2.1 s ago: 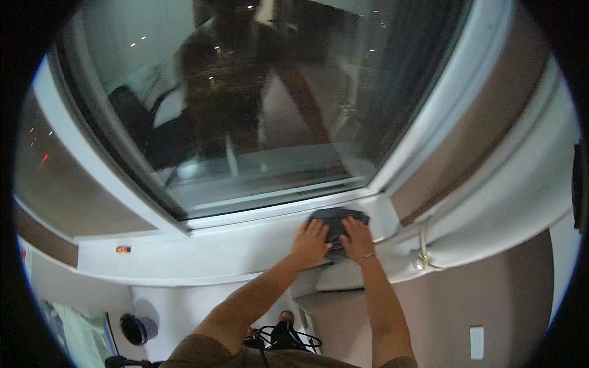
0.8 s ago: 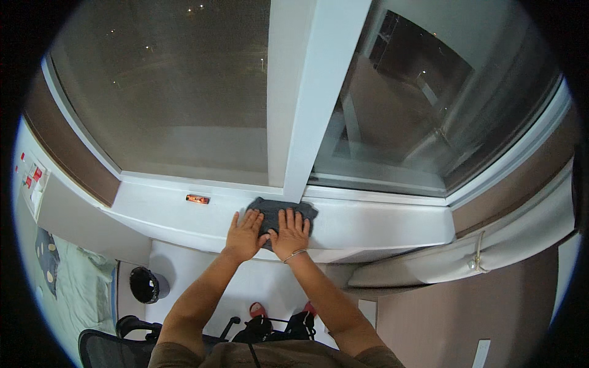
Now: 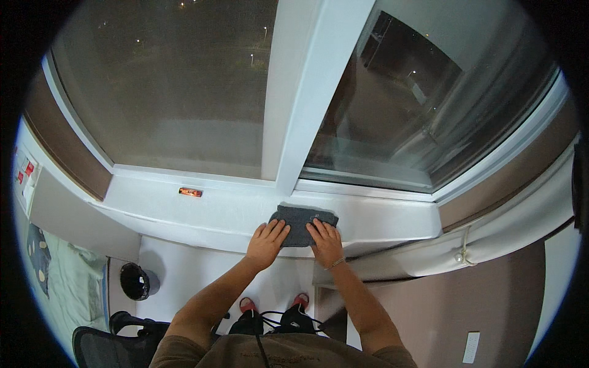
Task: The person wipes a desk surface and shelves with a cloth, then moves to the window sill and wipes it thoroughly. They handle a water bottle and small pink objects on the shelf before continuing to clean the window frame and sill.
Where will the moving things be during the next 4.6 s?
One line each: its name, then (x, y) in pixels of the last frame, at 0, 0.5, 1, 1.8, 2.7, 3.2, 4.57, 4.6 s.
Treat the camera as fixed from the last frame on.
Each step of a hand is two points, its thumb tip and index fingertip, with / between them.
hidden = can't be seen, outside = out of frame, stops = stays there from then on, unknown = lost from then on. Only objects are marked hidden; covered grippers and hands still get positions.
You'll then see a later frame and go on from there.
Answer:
dark gray cloth: (301, 224) (321, 234) (327, 191) (312, 190) (412, 200) (410, 206) (306, 212) (303, 212)
left hand: (282, 246)/(288, 227) (300, 235)/(296, 223) (319, 209)/(317, 185) (309, 209)/(301, 187) (399, 217)/(409, 200) (399, 222)/(404, 205) (294, 228)/(290, 204) (291, 227)/(287, 204)
right hand: (312, 244)/(309, 226) (340, 236)/(341, 221) (341, 192)/(346, 187) (322, 207)/(319, 192) (416, 210)/(421, 200) (415, 215)/(417, 206) (315, 228)/(313, 216) (311, 227)/(310, 214)

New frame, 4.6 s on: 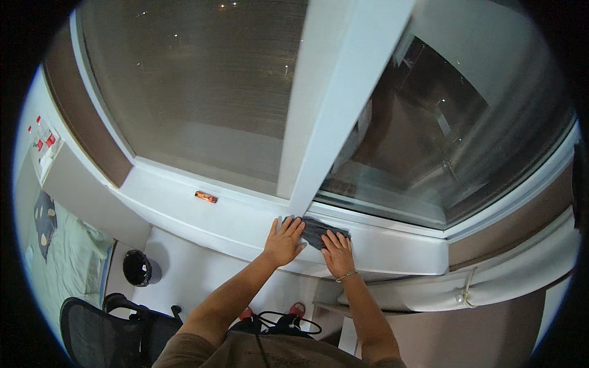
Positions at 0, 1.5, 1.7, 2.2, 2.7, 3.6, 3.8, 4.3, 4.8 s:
dark gray cloth: (316, 233) (255, 213) (256, 213) (214, 200) (176, 192) (154, 178) (152, 180) (151, 179) (176, 211)
small orange lighter: (206, 197) (212, 198) (196, 199) (148, 191) (133, 193) (115, 194) (116, 196) (113, 201) (112, 200)
left hand: (302, 245)/(301, 222) (209, 202)/(211, 197) (195, 204)/(196, 198) (150, 195)/(150, 190) (134, 199)/(134, 194) (119, 201)/(119, 195) (119, 204)/(119, 198) (115, 209)/(115, 203) (113, 207)/(112, 202)
right hand: (321, 248)/(322, 236) (259, 238)/(258, 220) (251, 239)/(255, 221) (210, 222)/(214, 204) (179, 213)/(176, 199) (147, 185)/(145, 176) (145, 190)/(143, 184) (146, 189)/(143, 181) (176, 223)/(168, 216)

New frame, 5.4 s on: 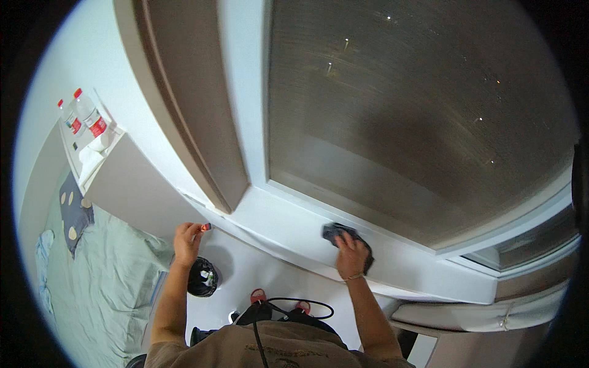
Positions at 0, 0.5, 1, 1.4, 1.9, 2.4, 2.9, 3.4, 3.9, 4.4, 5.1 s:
dark gray cloth: (347, 241) (271, 203) (306, 245) (319, 241) (271, 211) (312, 245) (330, 248) (336, 246) (346, 259) (382, 276) (392, 280)
small orange lighter: (203, 228) (197, 238) (220, 231) (229, 228) (205, 246) (243, 218) (260, 199) stops
left hand: (202, 234)/(201, 228) (195, 245)/(196, 237) (218, 235)/(218, 228) (227, 233)/(227, 226) (205, 251)/(204, 244) (240, 222)/(241, 216) (254, 203)/(258, 195) (315, 247)/(325, 239) (324, 271)/(330, 257) (358, 278)/(370, 267) (374, 264)/(372, 257)
right hand: (343, 251)/(339, 240) (261, 208)/(254, 195) (303, 256)/(293, 245) (313, 250)/(307, 237) (253, 201)/(255, 193) (308, 256)/(296, 247) (340, 268)/(344, 251) (351, 263)/(345, 247) (342, 276)/(348, 259) (387, 295)/(396, 279) (408, 284)/(417, 281)

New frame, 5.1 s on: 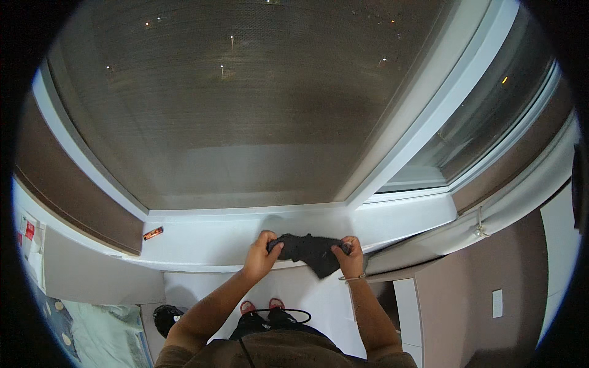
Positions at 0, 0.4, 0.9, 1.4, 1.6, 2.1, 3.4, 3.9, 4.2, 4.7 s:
dark gray cloth: (309, 251) (309, 212) (321, 217) (283, 218) (273, 221) (302, 219) (208, 220) (177, 224) (192, 221) (187, 222)
left hand: (279, 245)/(273, 238) (285, 219)/(281, 212) (302, 222)/(300, 211) (277, 230)/(274, 219) (253, 220)/(245, 219) (270, 209)/(266, 209) (203, 228)/(191, 214) (170, 236)/(159, 219) (180, 233)/(169, 217) (173, 234)/(158, 214)
right hand: (333, 247)/(342, 240) (332, 216)/(337, 206) (336, 219)/(339, 205) (292, 224)/(292, 209) (302, 220)/(299, 209) (331, 216)/(326, 204) (237, 225)/(230, 212) (203, 226)/(196, 213) (217, 224)/(211, 212) (206, 229)/(202, 216)

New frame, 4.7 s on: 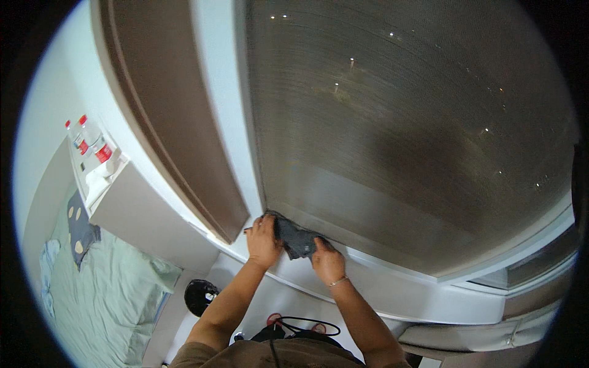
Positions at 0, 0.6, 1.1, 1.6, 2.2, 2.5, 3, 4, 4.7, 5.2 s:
dark gray cloth: (295, 237) (335, 257) (400, 278) (393, 277) (345, 263) (297, 246) (281, 232) (376, 279) (372, 270) (387, 263)
white-framed sliding mesh window screen: (400, 120) (400, 120) (400, 120) (400, 120) (400, 120) (400, 120) (424, 110) (553, 223) (549, 228) (561, 241)
left hand: (275, 241)/(269, 218) (316, 259)/(319, 241) (381, 282)/(389, 266) (379, 278)/(387, 267) (326, 254)/(332, 249) (273, 242)/(274, 231) (258, 223)/(254, 204) (374, 264)/(395, 255) (344, 263)/(347, 255) (361, 256)/(365, 245)
right hand: (312, 252)/(312, 239) (357, 266)/(356, 254) (418, 287)/(423, 273) (402, 281)/(413, 272) (359, 264)/(367, 257) (315, 251)/(321, 243) (296, 238)/(301, 229) (383, 287)/(389, 277) (394, 277)/(416, 256) (409, 267)/(419, 255)

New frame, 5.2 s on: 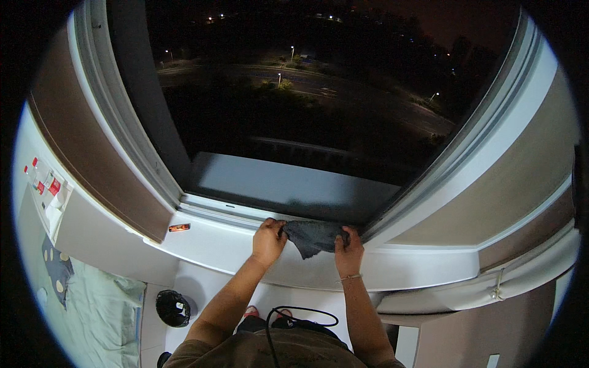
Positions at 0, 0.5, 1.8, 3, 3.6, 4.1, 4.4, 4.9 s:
dark gray cloth: (313, 236) (302, 230) (257, 223) (225, 215) (300, 229) (325, 240) (325, 240) (315, 232)
left hand: (283, 234)/(284, 222) (295, 235)/(296, 223) (251, 222)/(249, 216) (221, 210)/(212, 208) (292, 233)/(286, 226) (319, 239)/(317, 234) (319, 239)/(319, 233) (301, 227)/(303, 223)
right hand: (340, 238)/(348, 223) (309, 238)/(312, 228) (266, 234)/(270, 219) (231, 229)/(234, 212) (300, 240)/(313, 228) (324, 239)/(341, 229) (323, 238)/(338, 228) (321, 232)/(332, 226)

